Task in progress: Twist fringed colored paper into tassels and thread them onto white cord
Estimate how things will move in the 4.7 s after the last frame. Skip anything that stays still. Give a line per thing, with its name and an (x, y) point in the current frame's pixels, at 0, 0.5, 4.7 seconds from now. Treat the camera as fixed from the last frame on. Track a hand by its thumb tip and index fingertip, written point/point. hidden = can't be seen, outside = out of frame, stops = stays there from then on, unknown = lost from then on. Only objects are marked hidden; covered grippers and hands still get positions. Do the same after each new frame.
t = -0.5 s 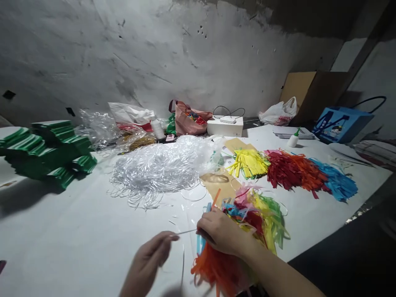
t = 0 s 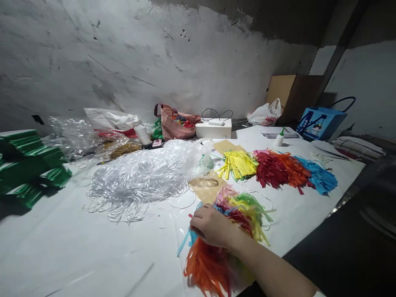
multicolored paper tassel bunch: (230, 231) (230, 235) (173, 217)
white cord: (167, 239) (164, 234) (41, 253)
right hand: (193, 226)/(196, 227) (200, 225)/(201, 228) (228, 168)/(227, 164)

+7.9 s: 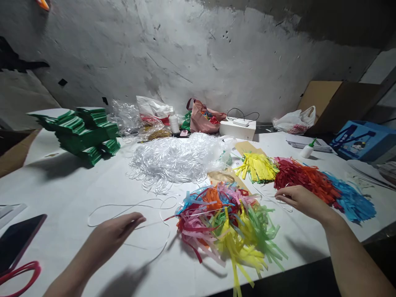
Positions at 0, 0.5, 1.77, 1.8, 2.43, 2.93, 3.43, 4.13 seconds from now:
multicolored paper tassel bunch: (224, 224) (214, 238) (215, 243) (215, 242) (219, 250) outside outside (207, 272)
white cord: (158, 222) (154, 231) (177, 239) (176, 238) (165, 244) (154, 294) (174, 273) (140, 284)
left hand: (143, 221)/(141, 222) (140, 231)/(139, 229) (169, 242)/(176, 242) (168, 241)/(176, 242) (146, 250)/(151, 247) outside unknown
right hand: (276, 197)/(275, 201) (279, 210)/(281, 211) (248, 215)/(252, 223) (249, 216)/(252, 224) (278, 227)/(275, 233) (297, 267)/(288, 268) (301, 265)/(290, 261) (227, 258)/(229, 256)

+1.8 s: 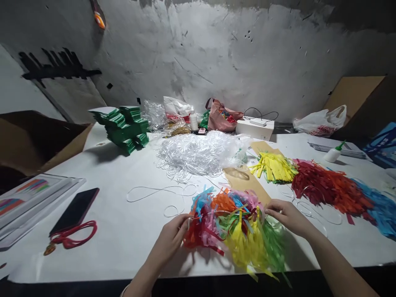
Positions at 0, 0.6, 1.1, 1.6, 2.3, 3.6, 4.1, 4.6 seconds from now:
multicolored paper tassel bunch: (230, 227) (235, 232) (234, 284) (230, 274) (223, 249) (228, 235) (250, 217) (255, 221)
white cord: (197, 218) (190, 218) (187, 248) (201, 237) (171, 244) (260, 191) (205, 258) (236, 280)
left hand: (191, 218)/(196, 221) (176, 221)/(178, 220) (138, 250)/(135, 243) unknown
right hand: (264, 209)/(266, 217) (293, 220)/(290, 227) (312, 253)/(303, 254) (316, 251)/(305, 250) (241, 243)/(242, 241) (280, 185)/(276, 194) (241, 249)/(238, 257) outside

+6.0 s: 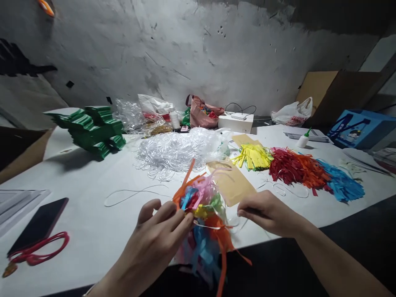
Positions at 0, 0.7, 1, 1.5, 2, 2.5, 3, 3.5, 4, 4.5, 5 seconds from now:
multicolored paper tassel bunch: (203, 227) (208, 255) (213, 263) (223, 261) (224, 263) (196, 252) (171, 237) (194, 243) (198, 251) (205, 246) (207, 246)
white cord: (217, 227) (222, 222) (219, 235) (225, 230) (232, 219) (232, 212) (237, 190) (276, 200) (266, 199) stops
left hand: (190, 217)/(192, 223) (202, 243)/(209, 215) (212, 257)/(219, 248) (217, 256)/(216, 264) (217, 236)/(217, 255) (192, 221)/(199, 231) (171, 203)/(173, 212) (199, 206)/(199, 215) (205, 217)/(209, 200) (208, 232)/(191, 193) (222, 246)/(187, 197)
right hand: (244, 209)/(244, 216) (229, 219)/(229, 228) (218, 233)/(219, 244) (228, 220)/(230, 231) (243, 207)/(242, 215) (266, 209)/(264, 211) unknown

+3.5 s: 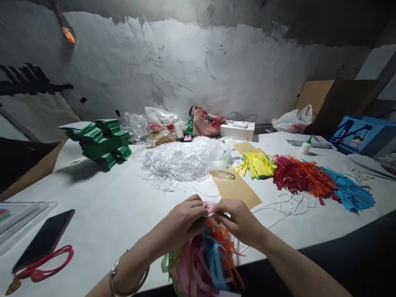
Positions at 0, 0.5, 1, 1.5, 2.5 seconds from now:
multicolored paper tassel bunch: (201, 256) (205, 265) (211, 259) (213, 260) (209, 269)
white cord: (282, 210) (272, 209) stops
left hand: (205, 217)/(205, 227) (212, 228)/(215, 211) (214, 245)/(196, 204) (229, 260)/(192, 207) (217, 255)/(214, 225)
right hand: (212, 217)/(208, 221) (196, 246)/(204, 243) (194, 259)/(198, 235) (202, 237)/(203, 234) (197, 275)/(196, 242)

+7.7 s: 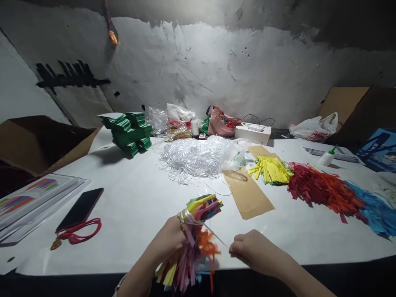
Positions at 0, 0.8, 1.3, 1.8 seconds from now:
multicolored paper tassel bunch: (191, 239) (216, 244) (215, 266) outside
white cord: (213, 234) (212, 229) (210, 247) (209, 273)
left hand: (194, 233)/(201, 228) (220, 240)/(226, 218) unknown
right hand: (233, 252)/(233, 260) (226, 248)/(224, 254) (223, 244)/(219, 237) (230, 277)/(222, 281)

